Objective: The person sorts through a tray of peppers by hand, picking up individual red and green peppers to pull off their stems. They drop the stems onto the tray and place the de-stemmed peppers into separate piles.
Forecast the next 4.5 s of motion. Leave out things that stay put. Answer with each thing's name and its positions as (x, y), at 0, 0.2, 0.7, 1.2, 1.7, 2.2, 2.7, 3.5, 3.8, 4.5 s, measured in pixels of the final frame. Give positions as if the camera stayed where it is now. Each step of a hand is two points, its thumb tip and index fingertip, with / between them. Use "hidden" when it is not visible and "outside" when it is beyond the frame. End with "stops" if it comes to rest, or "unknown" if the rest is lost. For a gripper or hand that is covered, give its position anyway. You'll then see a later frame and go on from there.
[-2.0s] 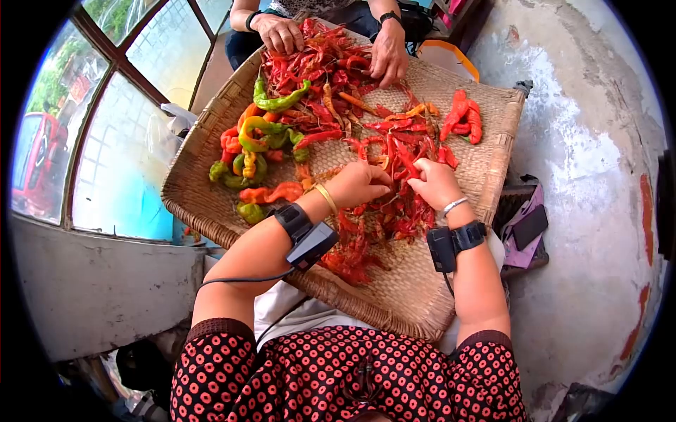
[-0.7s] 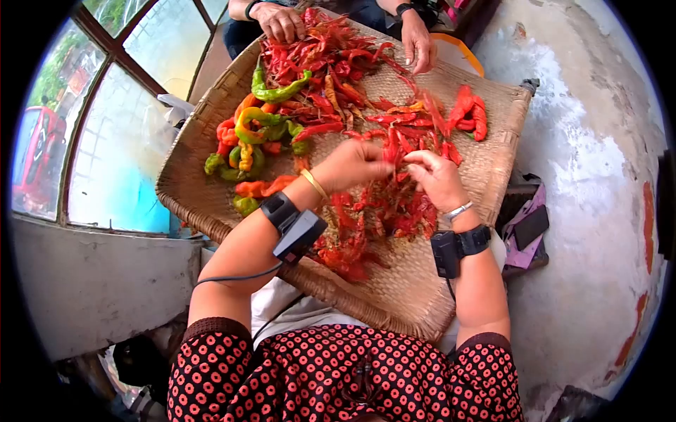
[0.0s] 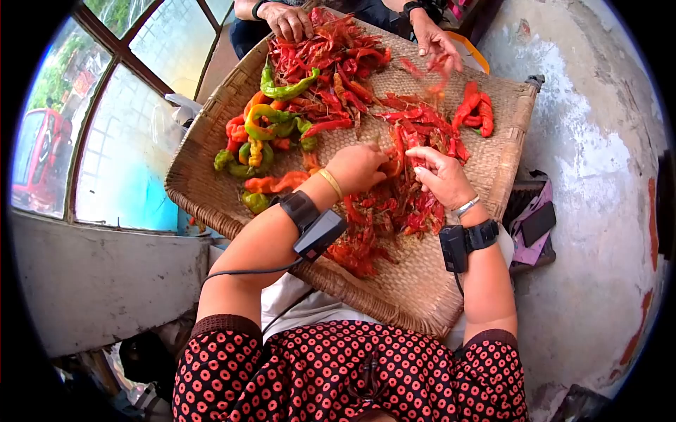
curved green pepper: (284, 92) (284, 92) (284, 92) (284, 92) (284, 92) (284, 92) (298, 96) (315, 103) (321, 108) hidden
slender red pepper: (398, 151) (395, 157) (359, 93) hidden hidden hidden hidden hidden hidden hidden
bunch of red peppers: (330, 76) (330, 76) (330, 76) (330, 76) (369, 105) (381, 121) (350, 84) (378, 112) (391, 124) (387, 136)
left hand: (381, 174)/(384, 161) (395, 194)/(397, 184) (367, 104)/(372, 102) (340, 127)/(338, 94) (355, 138)/(359, 123) (353, 104)/(335, 96) (334, 74)/(303, 49) (368, 114)/(359, 78) (372, 134)/(375, 94) (326, 104)/(328, 99)
right hand: (418, 167)/(409, 153) (415, 171)/(408, 141) (425, 157)/(430, 143) (432, 170)/(441, 141) (429, 171)/(434, 155) (430, 174)/(434, 162) (426, 177)/(432, 163) (423, 176)/(428, 159) (424, 176)/(430, 163) (421, 166)/(430, 144)

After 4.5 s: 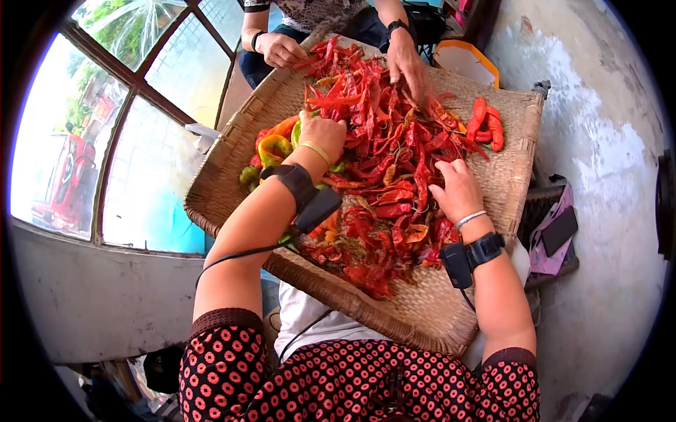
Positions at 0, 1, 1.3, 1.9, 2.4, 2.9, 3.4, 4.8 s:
bunch of red peppers: (396, 158) (424, 191) (409, 218) (407, 221) (409, 214) (390, 245) stops
plump red pepper: hidden hidden hidden (450, 125) (450, 125) (450, 125) (460, 124) (423, 190)
left hand: (335, 131)/(338, 126) (422, 189)/(419, 141) (376, 230)/(388, 190) (380, 174)/(365, 147) (391, 207)/(395, 173) (363, 160)/(367, 145) (378, 203)/(373, 199) (402, 183)/(401, 180)
right hand: (432, 185)/(440, 163) (433, 173)/(427, 153) (445, 224)/(446, 201) (431, 132)/(440, 108) (435, 189)/(435, 178) (455, 146)/(457, 130) (471, 132)/(465, 125) (420, 191)/(418, 191)

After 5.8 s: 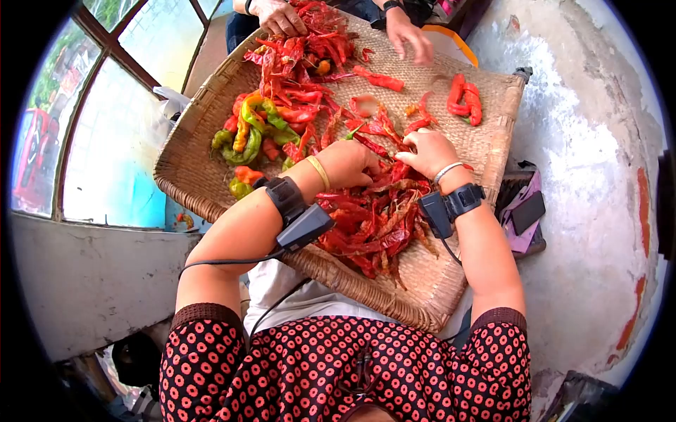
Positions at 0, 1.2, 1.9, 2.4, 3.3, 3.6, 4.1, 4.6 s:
curved green pepper: (365, 128) (365, 128) (365, 128) (365, 128) (365, 128) (365, 128) (350, 136) (349, 125)
small dried red pepper: hidden hidden (399, 142) (374, 132) (422, 77) stops
left hand: (369, 181)/(374, 170) (366, 135)/(364, 133) (357, 128)/(351, 125) (367, 132)/(363, 129) (355, 139)/(346, 132) (355, 149)/(343, 135) (349, 146)/(342, 132) (352, 111)/(349, 90)
right hand: (401, 151)/(409, 141) (425, 124)/(425, 119) (401, 143)/(404, 149) (388, 119)/(381, 112) (412, 122)/(416, 115) (402, 140)/(408, 134) (423, 119)/(421, 124) (418, 130)/(422, 135)

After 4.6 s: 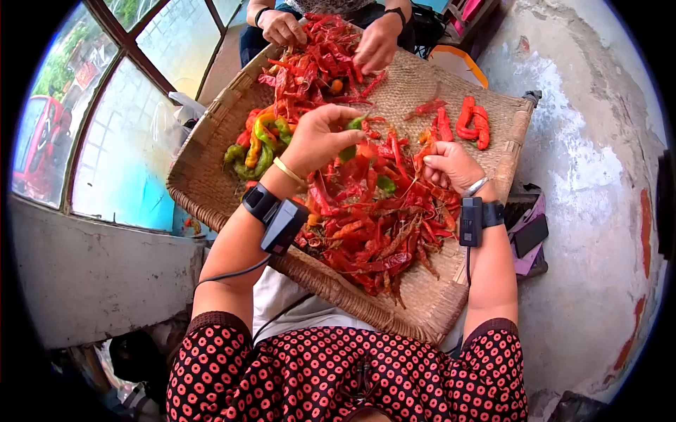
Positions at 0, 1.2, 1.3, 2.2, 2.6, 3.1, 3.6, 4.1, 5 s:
curved green pepper: (357, 156) (373, 165) (378, 159) (472, 150) (479, 147) stops
thin red pepper: hidden hidden hidden hidden (393, 162) (423, 117) hidden hidden hidden
wrinkled red pepper: hidden hidden hidden hidden hidden hidden hidden (385, 172) (394, 99)
left hand: (362, 135)/(360, 115) (345, 110)/(345, 113) (346, 114)/(347, 116) (374, 182)/(376, 171) (375, 193)/(380, 181) (374, 197)/(386, 182) (374, 189)/(375, 183) (380, 181)/(380, 177) (404, 107)/(394, 109)
right hand: (424, 155)/(428, 160) (419, 135)/(411, 124) (424, 134)/(410, 124) (469, 128)/(476, 117) (396, 175)/(407, 172) (416, 135)/(417, 142) (402, 180)/(403, 170) (391, 180)/(384, 157) (389, 201)/(386, 196)

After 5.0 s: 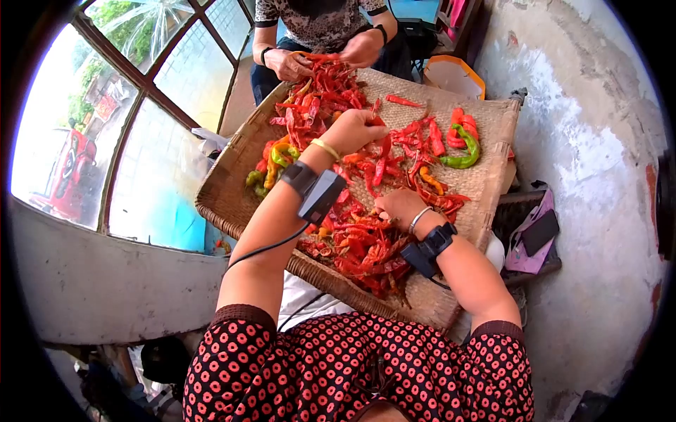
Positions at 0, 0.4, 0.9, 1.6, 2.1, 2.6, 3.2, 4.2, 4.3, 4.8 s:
thin orange-red pepper: hidden hidden hidden (384, 199) (384, 199) (384, 199) hidden (389, 180) (391, 178) (397, 172)
left hand: (387, 127)/(381, 130) (389, 145)/(387, 137) (383, 194)/(381, 198) (356, 167)/(356, 159) (370, 181)/(364, 182) (389, 125)/(386, 120) (390, 197)/(384, 197) (378, 212)/(373, 209) (377, 206)/(372, 202) (378, 207)/(371, 201)
right hand: (389, 211)/(386, 207) (385, 207)/(382, 204) (392, 180)/(388, 179) (403, 171)/(404, 167) (405, 183)/(409, 186) (403, 181)/(404, 180) (401, 177)/(403, 181) (407, 181)/(409, 177) (409, 179)/(409, 175) (415, 169)/(414, 173)

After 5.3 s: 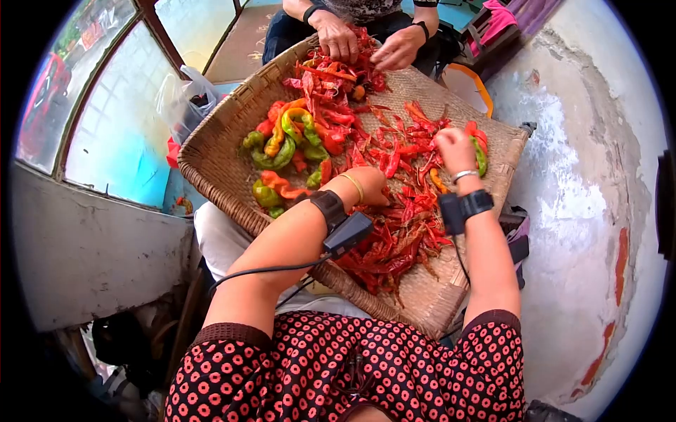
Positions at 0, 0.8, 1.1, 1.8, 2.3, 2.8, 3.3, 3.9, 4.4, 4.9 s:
small yellow-orange pepper: (436, 179) (436, 179) (436, 178) (423, 178) (445, 108) (434, 108) stops
dried red pepper: hidden hidden hidden hidden hidden (415, 202) (447, 152) hidden hidden hidden
right hand: (438, 132)/(440, 129) (451, 118)/(447, 125) (437, 186)/(445, 183) (422, 193)/(425, 185) (456, 123)/(457, 121) (423, 203)/(425, 196) (445, 152)/(442, 151) (430, 171)/(424, 164) (441, 146)/(437, 138) (431, 138)/(432, 129)

